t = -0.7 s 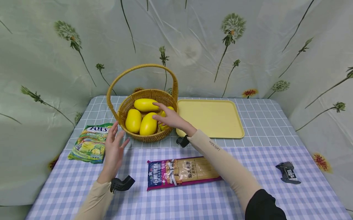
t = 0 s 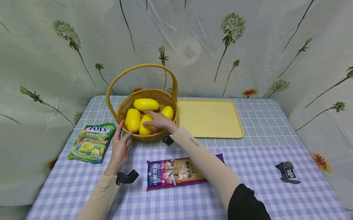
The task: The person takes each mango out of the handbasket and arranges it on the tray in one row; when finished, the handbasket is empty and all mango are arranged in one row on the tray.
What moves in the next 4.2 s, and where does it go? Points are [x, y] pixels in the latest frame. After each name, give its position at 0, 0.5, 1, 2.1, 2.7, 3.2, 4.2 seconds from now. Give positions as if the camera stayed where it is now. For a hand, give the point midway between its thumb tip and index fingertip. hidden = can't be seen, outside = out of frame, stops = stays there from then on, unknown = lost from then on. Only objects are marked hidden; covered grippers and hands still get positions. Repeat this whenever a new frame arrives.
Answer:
yellow mango: [147, 125] [147, 123] [153, 114] [188, 115] [186, 116] stops
right hand: [141, 118] [141, 120] [148, 111] [184, 111] [182, 111] [173, 105] [128, 118]

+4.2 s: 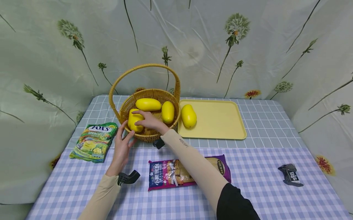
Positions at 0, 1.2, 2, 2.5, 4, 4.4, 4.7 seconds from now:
yellow mango: [136, 120] [145, 111] [186, 103] [204, 106] [203, 116] stops
right hand: [131, 118] [139, 107] [185, 98] [204, 100] [205, 112] [207, 111] [204, 105]

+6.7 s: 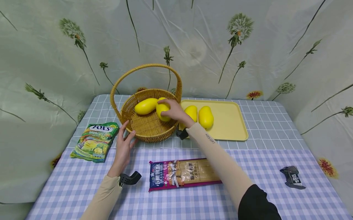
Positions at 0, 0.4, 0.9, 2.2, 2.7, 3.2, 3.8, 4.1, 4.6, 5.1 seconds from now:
yellow mango: [163, 109] [167, 108] [187, 109] [204, 108] [216, 107] [224, 108] [222, 117] stops
right hand: [158, 108] [164, 106] [185, 108] [209, 104] [221, 100] [227, 100] [222, 108] stops

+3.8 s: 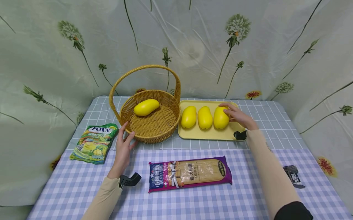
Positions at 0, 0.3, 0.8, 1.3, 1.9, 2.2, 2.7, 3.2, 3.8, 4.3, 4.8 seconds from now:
yellow mango: [146, 108] [146, 108] [146, 108] [146, 108] [146, 108] [146, 108] [146, 108] [144, 108] [143, 115] [146, 118] [150, 109]
right hand: [220, 108] [218, 109] [219, 110] [219, 110] [205, 99] [176, 99] [148, 97] [140, 103] [138, 112] [139, 117] [144, 110]

